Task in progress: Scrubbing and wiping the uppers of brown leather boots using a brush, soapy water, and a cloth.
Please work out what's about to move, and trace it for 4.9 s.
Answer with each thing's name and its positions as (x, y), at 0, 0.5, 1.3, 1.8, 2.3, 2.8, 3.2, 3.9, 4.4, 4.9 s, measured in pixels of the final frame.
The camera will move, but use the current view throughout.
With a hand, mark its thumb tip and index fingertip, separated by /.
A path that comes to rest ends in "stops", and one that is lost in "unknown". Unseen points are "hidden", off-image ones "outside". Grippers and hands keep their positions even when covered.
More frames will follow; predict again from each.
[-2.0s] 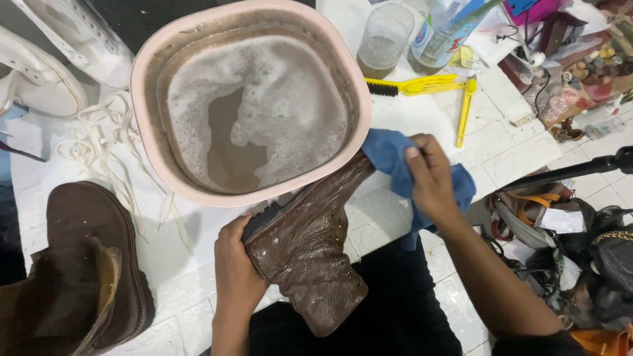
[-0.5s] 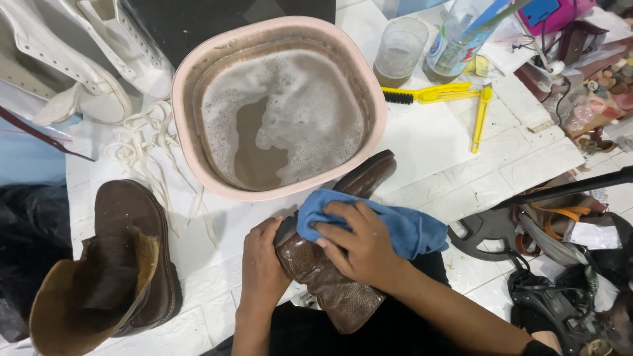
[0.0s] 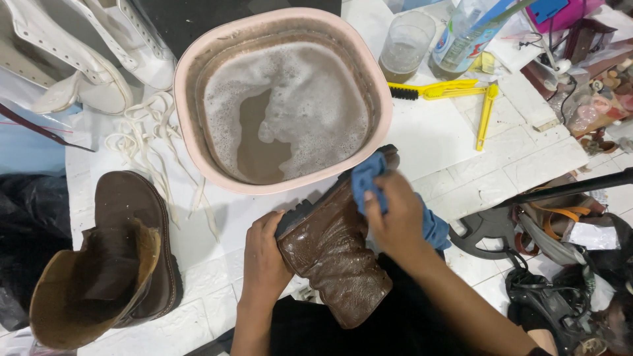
brown leather boot: (331, 242) (329, 236) (329, 241) (326, 247) (322, 248) (325, 248) (323, 228) (324, 242) (322, 240) (318, 239)
blue cloth: (386, 193) (381, 202) (379, 209) (320, 208) (355, 215) (346, 213) (317, 267) (357, 210) (334, 220) (337, 236)
right hand: (372, 193)/(370, 194) (373, 198)/(370, 196) (380, 179)/(365, 177) (330, 213)/(313, 214) (352, 205)/(336, 212) (353, 202)/(336, 205) (330, 264)/(315, 274) (368, 216)/(352, 210) (351, 227)/(340, 225) (357, 237)/(341, 239)

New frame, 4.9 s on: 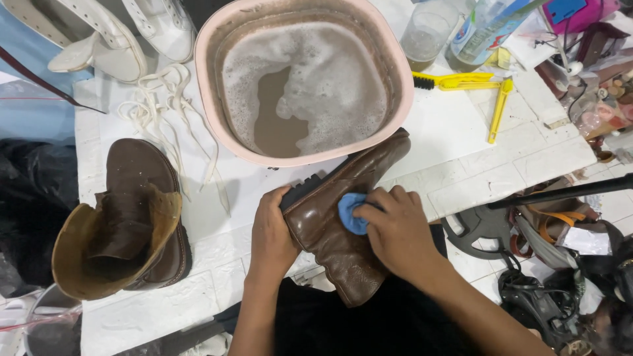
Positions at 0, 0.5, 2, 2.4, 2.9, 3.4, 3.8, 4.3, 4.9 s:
brown leather boot: (334, 216) (336, 206) (340, 213) (336, 209) (342, 212) (343, 206) (344, 209) (348, 203) (341, 201)
blue cloth: (353, 214) (329, 241) (394, 254) (352, 220) (395, 286) (357, 273) (470, 223) (348, 230) (336, 259)
left hand: (319, 223)/(289, 186) (315, 224)/(289, 186) (317, 224)/(289, 185) (316, 223)/(288, 184) (314, 215)/(289, 182) (317, 212)/(290, 179) (319, 218)/(287, 175) (309, 218)/(282, 177) (296, 214)/(277, 176)
right hand: (373, 216)/(358, 217) (335, 243)/(328, 249) (410, 245)/(396, 255) (368, 242)/(354, 242) (418, 284)/(414, 295) (352, 307)/(350, 310) (493, 195)/(502, 191) (343, 252)/(338, 249) (351, 263)/(339, 262)

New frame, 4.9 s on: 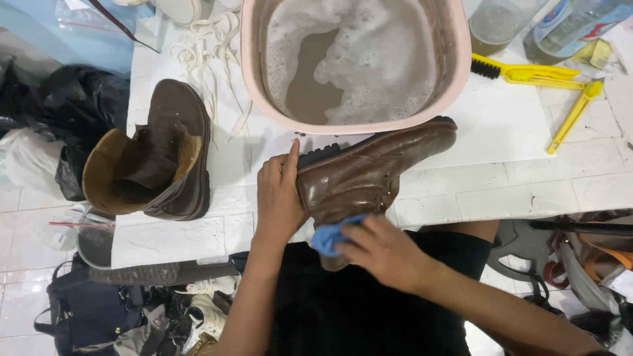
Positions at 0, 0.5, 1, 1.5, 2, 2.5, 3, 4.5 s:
brown leather boot: (354, 181) (346, 184) (364, 205) (402, 214) (363, 201) (358, 177) (352, 179) (360, 171)
blue cloth: (333, 236) (340, 230) (365, 239) (391, 250) (422, 261) (399, 270) (505, 224) (471, 205)
left hand: (307, 185)/(294, 142) (293, 179)/(286, 143) (321, 204)/(327, 171) (385, 260)/(375, 199) (312, 220)/(309, 195) (329, 213)/(300, 166) (328, 204)/(320, 171) (304, 190)/(318, 160)
right hand: (347, 244)/(336, 241) (336, 257)/(322, 250) (390, 273)/(409, 241) (510, 197)/(472, 203) (442, 219)/(447, 225) (405, 304)/(407, 283) (559, 226)/(554, 207) (505, 206)/(499, 218)

